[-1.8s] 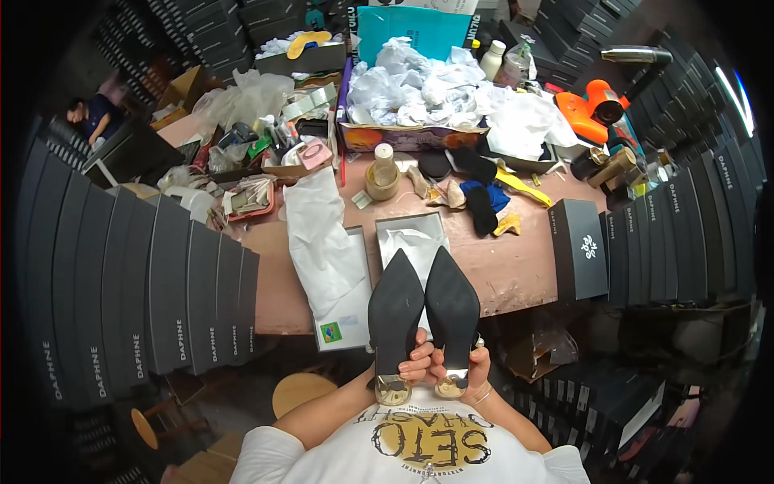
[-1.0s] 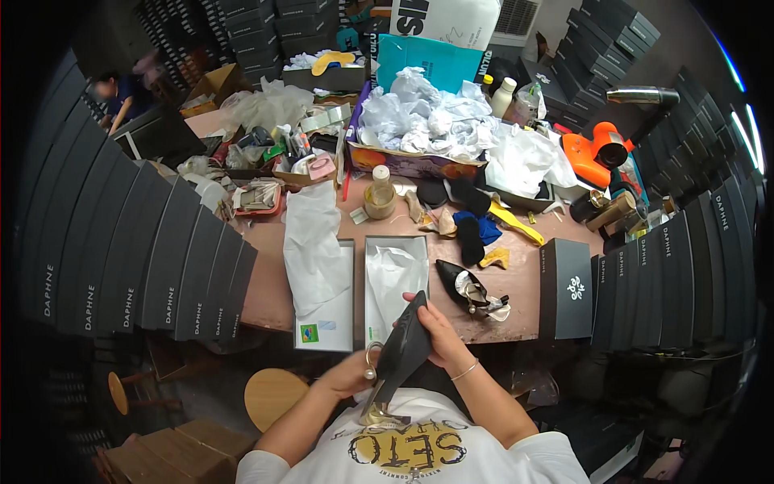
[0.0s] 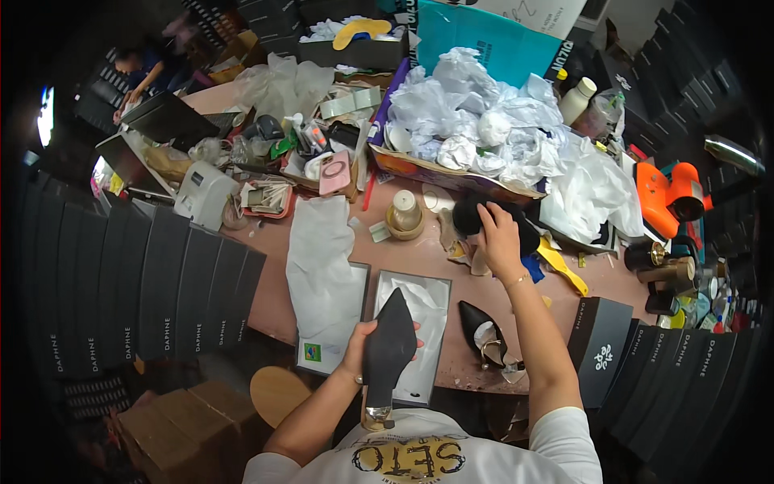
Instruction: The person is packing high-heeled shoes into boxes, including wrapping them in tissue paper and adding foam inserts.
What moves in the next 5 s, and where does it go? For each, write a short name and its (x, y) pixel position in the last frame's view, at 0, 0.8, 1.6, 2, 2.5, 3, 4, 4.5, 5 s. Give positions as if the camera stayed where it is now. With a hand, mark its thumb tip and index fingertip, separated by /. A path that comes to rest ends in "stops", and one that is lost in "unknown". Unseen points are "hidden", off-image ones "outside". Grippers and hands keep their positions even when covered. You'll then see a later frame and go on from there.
black pointed high-heeled shoe: (388, 351) (353, 378) (411, 351) (462, 355) (435, 369) (364, 400) hidden hidden hidden
white tissue shoe bag: (322, 266) (322, 266) (322, 266) (324, 262) (336, 284) (354, 346) (434, 404) (554, 346) (560, 374)
white tissue shoe bag: (421, 321) (421, 321) (421, 321) (421, 321) (421, 321) (421, 321) (413, 341) (410, 350) (404, 331)
black sponge block: (514, 230) (359, 310) (458, 273) stops
left hand: (371, 320)/(408, 315) (340, 350)/(377, 350) (330, 273)/(341, 254) (312, 223)/(314, 217) (326, 316)/(317, 319) (309, 376)/(297, 359) outside (421, 329)/(420, 312) (377, 316)/(379, 306)
right hand: (484, 233)/(483, 209) (346, 344)/(352, 340) (414, 404)/(397, 389) (480, 400)/(452, 384) (471, 395)/(426, 400) (380, 396)/(355, 406) (436, 411)/(423, 396) (540, 360)/(544, 349) (492, 366)/(499, 331)

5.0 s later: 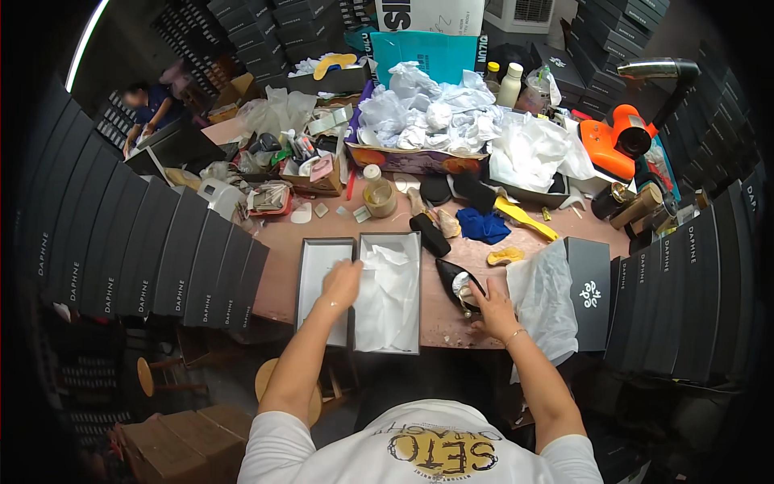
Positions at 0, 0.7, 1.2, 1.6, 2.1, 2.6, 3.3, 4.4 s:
black pointed high-heeled shoe: (463, 290) (470, 318) (489, 299) (423, 329) (438, 344) (440, 357) hidden hidden
white tissue shoe bag: (387, 293) (392, 298) (401, 263) (395, 261) (409, 278) (380, 279) (439, 322) (315, 283)
left hand: (362, 280)/(363, 272) (407, 292)/(407, 283) (393, 277)/(393, 278) (391, 311)/(391, 306) (380, 316)/(383, 309) (419, 328)/(427, 316) (468, 402)/(479, 394) (371, 362)/(374, 334)
right hand: (478, 321)/(474, 281) (463, 351)/(482, 318) (486, 352)/(498, 299) (427, 359)/(426, 336) (447, 357)/(440, 348) (461, 351)/(434, 350) (485, 296)/(467, 282) (383, 307)/(403, 285)

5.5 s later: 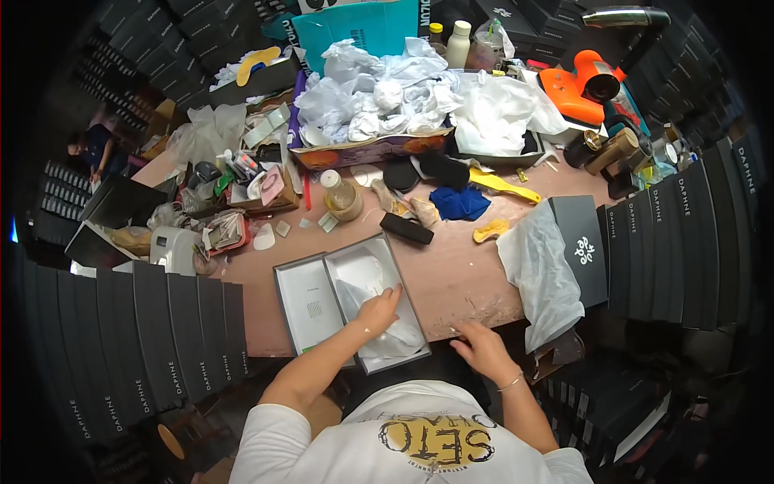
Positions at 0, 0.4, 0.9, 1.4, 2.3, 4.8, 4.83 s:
white tissue shoe bag: (542, 273) (542, 273) (542, 273) (542, 273) (519, 263) hidden hidden
white tissue shoe bag: (377, 312) (358, 340) (358, 340) (358, 340) (358, 340) hidden hidden
white foam divider sheet: hidden (394, 294) (395, 285) (346, 294) (368, 301) hidden hidden
left hand: (397, 314)/(397, 288) (402, 298)/(394, 278) (408, 283)/(407, 276) (367, 290)/(354, 263) (475, 271)/(482, 280) (465, 362)/(467, 333) (449, 360)/(449, 332)
right hand: (458, 342)/(459, 325) (416, 337)/(419, 318) (420, 328)/(429, 305) (405, 322)/(400, 305) (526, 307)/(512, 289) (590, 249)/(590, 226) (569, 247)/(569, 218)

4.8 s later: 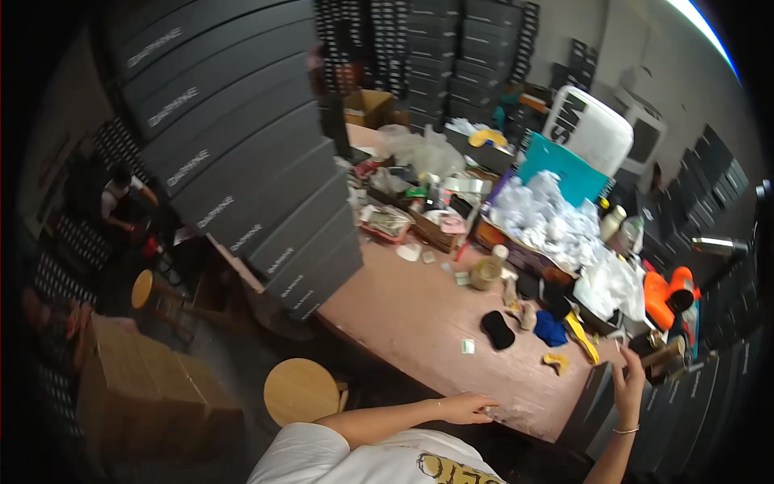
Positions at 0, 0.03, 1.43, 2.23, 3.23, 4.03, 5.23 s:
gray Daphne shoebox lid: (593, 409) (593, 409) (405, 347) (456, 357) (374, 313) stops
gray shoebox base: hidden hidden (405, 350) (455, 357) (464, 347) stops
glue bottle with white cap: (489, 269) (489, 269) (489, 269) (489, 269) (473, 265) (475, 249) (475, 249)
white tissue shoe bag: hidden hidden hidden hidden (460, 350) (461, 351) (409, 336)
left hand: (491, 423)/(502, 405) (481, 415)/(491, 397) (375, 337)/(378, 339) (435, 355)/(428, 356) (461, 270)/(468, 277) (454, 373)/(453, 363) (406, 320)/(410, 311)
right hand: (615, 377)/(621, 362) (608, 357)/(616, 338) (447, 375)/(456, 357) (474, 374)/(472, 382) (472, 406)/(481, 397) (472, 361)/(485, 345) (429, 357)/(432, 351)

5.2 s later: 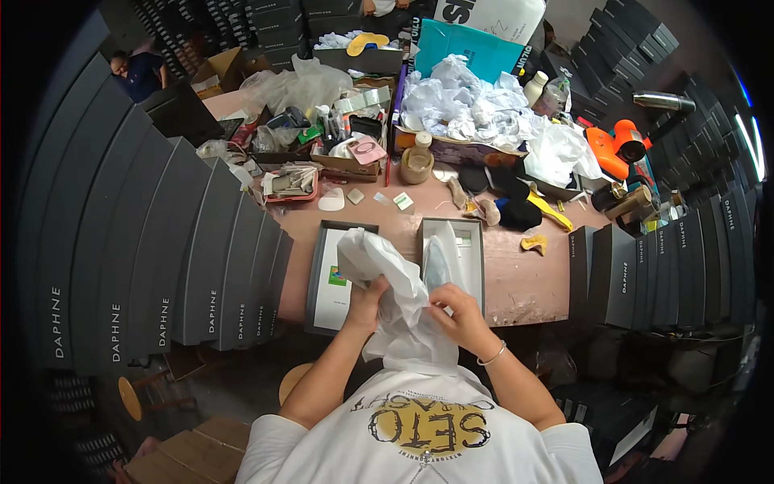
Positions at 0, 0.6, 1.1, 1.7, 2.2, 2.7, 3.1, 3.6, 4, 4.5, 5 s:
white tissue shoe bag: (394, 290) (421, 280) (353, 233) (334, 234) stops
black pointed high-heeled shoe: hidden hidden (477, 288) (437, 304) (427, 306) (410, 301) (411, 298) (386, 286) (412, 300) (399, 307) (407, 301)
crumpled white paper wad: hidden hidden (472, 285) (444, 293) (468, 288) (475, 231) stops
left hand: (386, 278)/(382, 261) (388, 263)/(405, 257) (297, 209)/(305, 194) (432, 296)/(447, 309) (433, 337)/(424, 311) (420, 323)/(410, 304) (393, 257)/(411, 262) (365, 246)/(388, 261) (400, 259)/(408, 264) (384, 265)/(391, 274) (397, 262)/(412, 265)
right hand: (431, 307)/(432, 301) (449, 310)/(439, 293) (475, 296)/(478, 267) (462, 287)/(459, 257) (472, 294)/(467, 276) (394, 293)/(398, 290) (391, 303)/(405, 301) (371, 288)/(381, 288) (416, 308)/(407, 306) (392, 280)/(392, 301) (401, 298)/(399, 297)

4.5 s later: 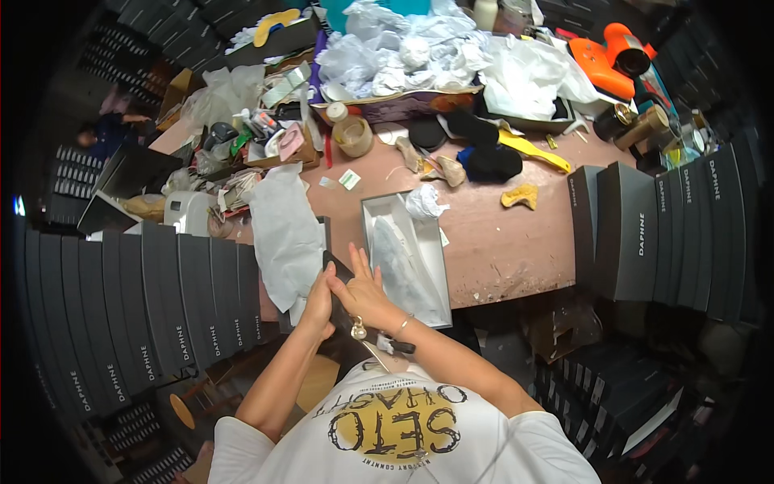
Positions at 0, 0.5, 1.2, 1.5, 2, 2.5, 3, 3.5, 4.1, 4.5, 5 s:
black pointed high-heeled shoe: (351, 305) (347, 304) (360, 291) (361, 293) (341, 281) (336, 290) (324, 296) (313, 302) (309, 284) (352, 290) (303, 291)
crumpled white paper wad: (424, 203) (424, 203) (363, 288) (357, 288) (341, 274) (335, 283) (321, 290) (311, 296) (319, 274) hidden hidden
white paper tag: (419, 209) (419, 209) (419, 209) (419, 209) (419, 209) (393, 223) (402, 192) (257, 179) hidden hidden hidden
left hand: (326, 264)/(343, 268) (327, 265)/(352, 260) (369, 316)/(361, 284) (366, 321)/(355, 287) (342, 306)/(345, 283) (338, 311)/(340, 293) (327, 316)/(328, 298) (313, 317)/(311, 302) (319, 301)/(315, 274) (353, 305)/(352, 286) (299, 302)/(336, 264)
right hand: (328, 284)/(347, 298) (333, 306)/(343, 298) (368, 307)/(373, 286) (358, 300)/(362, 285) (415, 255)/(417, 245) (404, 245)/(401, 232) (409, 183)/(406, 178) (261, 172)/(268, 161) (315, 299)/(315, 288) (343, 285)/(346, 237) (387, 336)/(378, 314)

